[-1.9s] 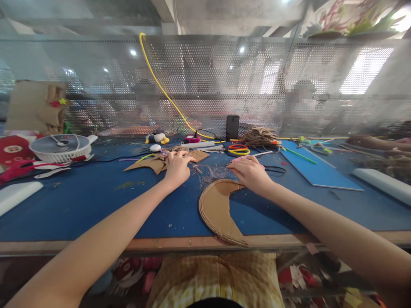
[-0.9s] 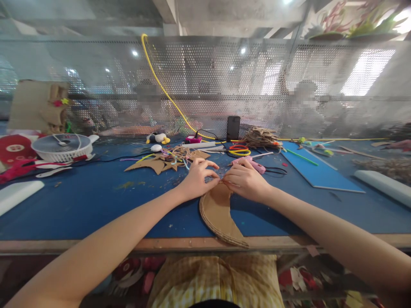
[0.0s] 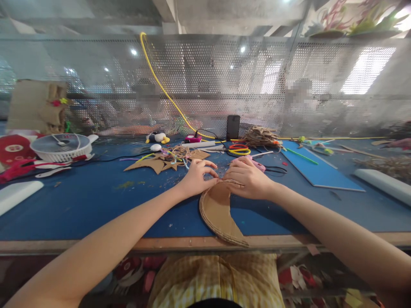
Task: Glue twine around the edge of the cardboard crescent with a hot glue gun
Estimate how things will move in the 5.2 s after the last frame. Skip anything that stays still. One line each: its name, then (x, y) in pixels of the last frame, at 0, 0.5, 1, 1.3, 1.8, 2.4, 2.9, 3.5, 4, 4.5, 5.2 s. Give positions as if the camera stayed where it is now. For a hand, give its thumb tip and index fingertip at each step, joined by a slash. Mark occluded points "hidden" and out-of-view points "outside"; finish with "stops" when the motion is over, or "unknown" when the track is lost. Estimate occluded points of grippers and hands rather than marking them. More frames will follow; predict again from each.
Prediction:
brown cardboard crescent edged with twine: (217, 211) (214, 207) stops
pink hot glue gun: (252, 163) (252, 163) (252, 163) (252, 163) (246, 161) (245, 161) (246, 154) (239, 153) (236, 159) stops
left hand: (217, 180)/(216, 180) (212, 175)/(212, 176) (207, 175)/(206, 177) (206, 175)/(205, 177) (209, 176)/(207, 179) stops
right hand: (228, 184)/(223, 184) (229, 185)/(220, 174) (230, 180)/(227, 172) (231, 180)/(223, 174) (246, 165)/(254, 161) (247, 167)/(249, 166) (249, 162)/(253, 157) (249, 156)/(244, 146) (243, 164)/(242, 160) (244, 162)/(242, 161) (245, 160)/(243, 161)

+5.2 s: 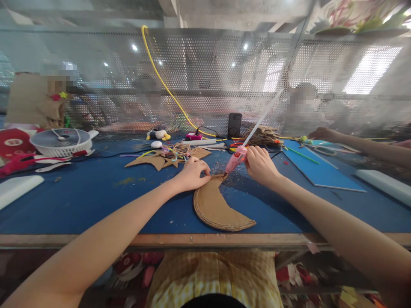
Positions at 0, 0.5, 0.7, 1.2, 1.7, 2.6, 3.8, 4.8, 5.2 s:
brown cardboard crescent edged with twine: (211, 204) (211, 204) (211, 204) (211, 204) (211, 203) (211, 204) (207, 202) (207, 213) (208, 213)
pink hot glue gun: (238, 157) (238, 157) (239, 157) (239, 157) (245, 150) (241, 152) (242, 153) (258, 165) (258, 165)
left hand: (208, 176)/(207, 178) (209, 177)/(207, 178) (209, 177)/(207, 179) (209, 177)/(207, 179) (209, 176)/(207, 178) (210, 176)/(209, 177) (208, 174)/(205, 177) (220, 174)/(219, 176) (218, 176)/(215, 178)
right hand: (246, 158)/(244, 159) (247, 158)/(244, 157) (248, 158)/(245, 158) (249, 157)/(245, 155) (254, 154)/(253, 150) (253, 151)/(246, 144) (255, 153)/(247, 142) (227, 174)/(225, 174) (228, 175)/(229, 177)

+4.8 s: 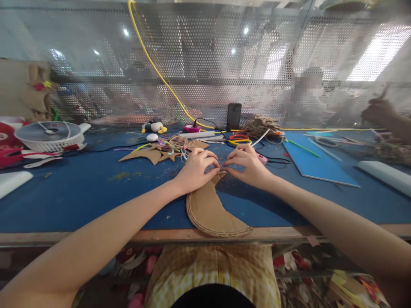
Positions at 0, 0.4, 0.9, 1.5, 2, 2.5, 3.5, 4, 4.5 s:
left hand: (218, 168)/(218, 170) (216, 169)/(213, 172) (214, 174)/(212, 175) (215, 176)/(212, 177) (215, 177)/(212, 177) (215, 177)/(212, 178) (212, 176)/(211, 176) (211, 175)/(218, 172) (215, 175)/(221, 174)
right hand: (226, 167)/(224, 167) (227, 169)/(228, 171) (227, 174)/(225, 175) (229, 173)/(228, 174) (228, 174)/(225, 172) (227, 172)/(225, 173) stops

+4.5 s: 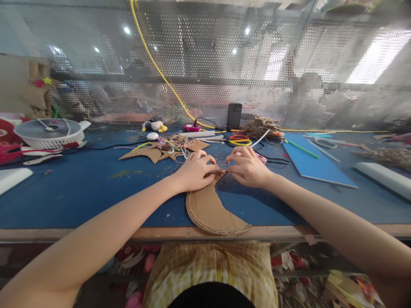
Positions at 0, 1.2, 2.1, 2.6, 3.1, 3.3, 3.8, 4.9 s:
left hand: (215, 174)/(221, 173) (214, 175)/(217, 172) (214, 174)/(215, 172) (211, 171)/(211, 169) stops

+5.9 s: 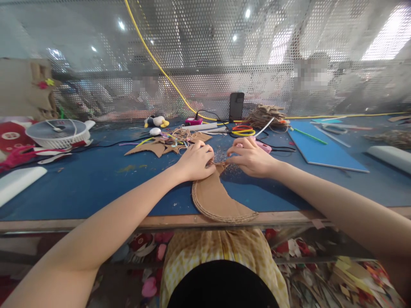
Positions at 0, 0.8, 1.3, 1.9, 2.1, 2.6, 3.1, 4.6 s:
pink hot glue gun: (261, 146) (261, 146) (247, 145) (248, 143) (248, 142) (249, 139) (245, 132) (249, 128)
right hand: (238, 161)/(226, 165) (240, 159)/(230, 165) (244, 142)/(246, 144) (251, 148)/(251, 149) (251, 148)/(251, 147) (249, 149)/(257, 141) (248, 143)/(250, 135) (259, 130)/(253, 120)

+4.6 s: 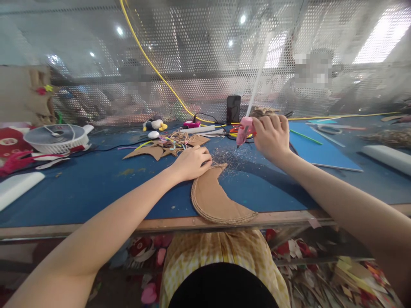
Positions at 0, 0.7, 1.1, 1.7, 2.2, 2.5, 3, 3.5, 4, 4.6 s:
pink hot glue gun: (245, 130) (229, 146) stops
right hand: (255, 132)/(249, 122) (237, 147)/(236, 143) (234, 148)/(233, 143) (235, 146)/(233, 143) (237, 145)/(232, 142) (238, 145)/(232, 142) stops

